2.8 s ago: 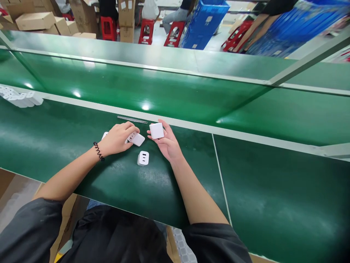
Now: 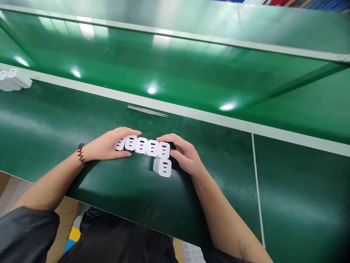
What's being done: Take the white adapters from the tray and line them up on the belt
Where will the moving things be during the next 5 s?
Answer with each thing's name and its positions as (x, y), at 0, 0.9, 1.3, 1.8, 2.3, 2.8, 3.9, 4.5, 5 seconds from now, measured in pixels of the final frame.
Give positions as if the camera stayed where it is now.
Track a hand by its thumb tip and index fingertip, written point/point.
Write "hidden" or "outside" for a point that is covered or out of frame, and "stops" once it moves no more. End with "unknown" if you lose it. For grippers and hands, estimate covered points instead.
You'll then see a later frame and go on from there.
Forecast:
white adapter: (164, 150) (162, 151) (163, 158) (163, 159) stops
white adapter: (153, 148) (151, 148) (152, 154) stops
white adapter: (120, 144) (119, 142) (120, 147) (120, 148) (118, 150) hidden (116, 146) (138, 154) (138, 154)
pair of white adapters: (136, 144) (135, 144) (136, 149) (136, 151) (134, 151) (134, 151) (104, 111) stops
left hand: (130, 152)/(139, 134) (121, 151)/(133, 137) (121, 157)/(135, 143) (120, 158)/(136, 141) (132, 163)/(140, 140) (138, 159)/(142, 143) (114, 165)/(125, 130) (138, 161)/(146, 149) (138, 161)/(146, 150)
right hand: (169, 150)/(158, 142) (166, 150)/(158, 144) (167, 156)/(155, 149) (167, 158)/(156, 151) (166, 156)/(155, 149) (164, 155)/(155, 148) (165, 152)/(155, 147) (165, 158)/(153, 150) (165, 159)/(153, 151)

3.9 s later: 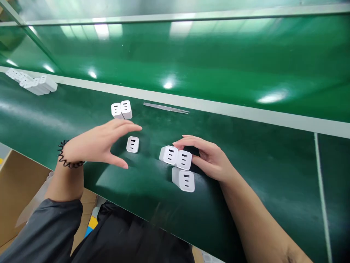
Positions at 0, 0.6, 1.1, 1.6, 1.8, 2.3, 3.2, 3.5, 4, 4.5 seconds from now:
white adapter: (184, 160) (182, 160) (182, 162) (181, 162) (181, 161) (173, 163) (167, 162) (165, 160) stops
white adapter: (169, 155) (169, 156) (169, 157) (167, 157) (167, 156) (159, 160) (154, 156) stops
white adapter: (132, 145) (156, 153) (155, 154) (154, 154) (154, 154) (146, 154) hidden hidden hidden hidden
white adapter: (185, 180) (185, 180) (185, 180) (185, 180) (185, 180) (185, 180) (181, 167) (178, 168) (177, 166) (176, 164)
left hand: (131, 164)/(142, 128) (156, 161)/(164, 149) (156, 161)/(164, 149) (154, 160)/(165, 150) (154, 161)/(164, 149) (155, 167)/(162, 149) (166, 177)/(174, 143) (168, 172)/(168, 149) (175, 177)/(179, 151) (166, 181)/(177, 145)
right hand: (187, 152)/(175, 147) (187, 159)/(172, 150) (187, 160)/(173, 151) (188, 161)/(173, 151) (187, 160)/(173, 151) (180, 161)/(169, 153) (174, 176)/(170, 142) (174, 180)/(171, 138) (172, 178)/(172, 134) (172, 174)/(167, 151)

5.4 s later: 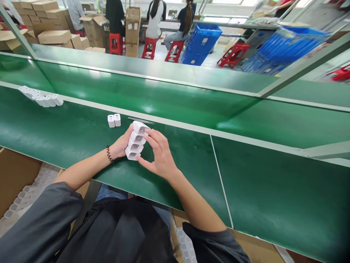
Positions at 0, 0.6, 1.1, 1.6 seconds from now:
white adapter: (135, 146) (118, 187) (100, 179) (34, 193)
white adapter: (138, 137) (117, 177) (97, 171) (28, 191)
white adapter: (140, 128) (115, 168) (94, 165) (22, 189)
white adapter: (132, 154) (119, 199) (103, 188) (39, 195)
left hand: (133, 122)/(144, 134) (95, 176)/(109, 172) outside (37, 230)/(35, 228)
right hand: (140, 154)/(145, 135) (124, 188)/(122, 164) (103, 183)/(98, 158) (39, 193)/(19, 195)

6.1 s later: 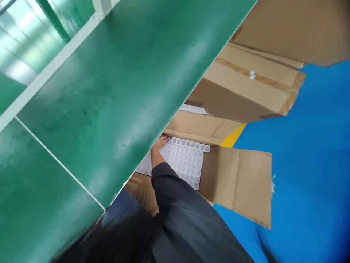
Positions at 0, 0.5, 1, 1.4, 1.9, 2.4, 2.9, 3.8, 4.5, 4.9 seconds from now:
row of white adapters: hidden hidden (168, 195) outside outside outside outside outside outside outside
white adapter: hidden hidden (221, 229) outside outside outside outside outside outside outside
right hand: (154, 136)/(159, 135) (156, 135)/(161, 134) (183, 190)/(158, 168) outside outside outside outside outside outside outside

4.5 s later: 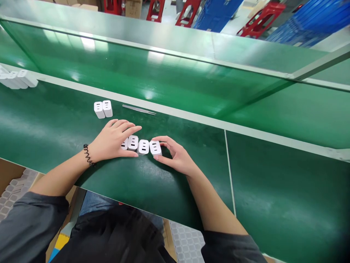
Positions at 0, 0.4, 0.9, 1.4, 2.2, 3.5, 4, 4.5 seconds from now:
row of white adapters: (132, 143) (136, 144) (135, 142) (143, 141) (142, 141) (143, 141) (144, 141) (146, 146)
white adapter: (155, 148) (157, 148) (158, 148) (166, 149) (165, 148) (168, 144) (164, 151) (160, 152)
left hand: (137, 154)/(140, 129) (137, 154)/(144, 132) (125, 151)/(138, 127) (137, 150)/(146, 129) (138, 148)/(145, 127) (144, 149)/(147, 133) (144, 150)/(146, 133) (143, 150)/(148, 138)
right hand: (154, 156)/(153, 141) (153, 156)/(152, 138) (149, 157)/(150, 136) (151, 151)/(153, 136) (153, 153)/(153, 134) (166, 151)/(161, 136) (167, 155)/(160, 135) (155, 160)/(150, 137)

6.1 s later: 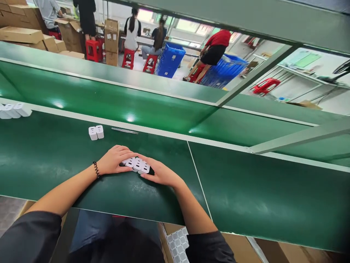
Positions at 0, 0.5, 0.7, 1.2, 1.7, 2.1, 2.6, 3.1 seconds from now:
row of white adapters: (133, 163) (126, 161) (124, 162) (127, 164) (125, 161) (127, 161) (138, 160) (144, 166)
white adapter: (144, 168) (143, 169) (140, 172) (143, 169) (139, 171) (136, 173) (133, 175) (126, 170)
left hand: (133, 169)/(138, 155) (127, 162)/(130, 140) (117, 146)/(120, 129) (153, 187)/(157, 184) (152, 178)/(152, 177) (146, 180)/(149, 178) (130, 180)/(133, 156) (132, 179)/(135, 160)
right hand: (143, 175)/(137, 154) (145, 175)/(138, 152) (127, 169)/(118, 153) (115, 160)/(110, 155) (116, 160)/(114, 156) (119, 152)/(118, 153) (142, 148)/(140, 148) (152, 176)/(146, 152)

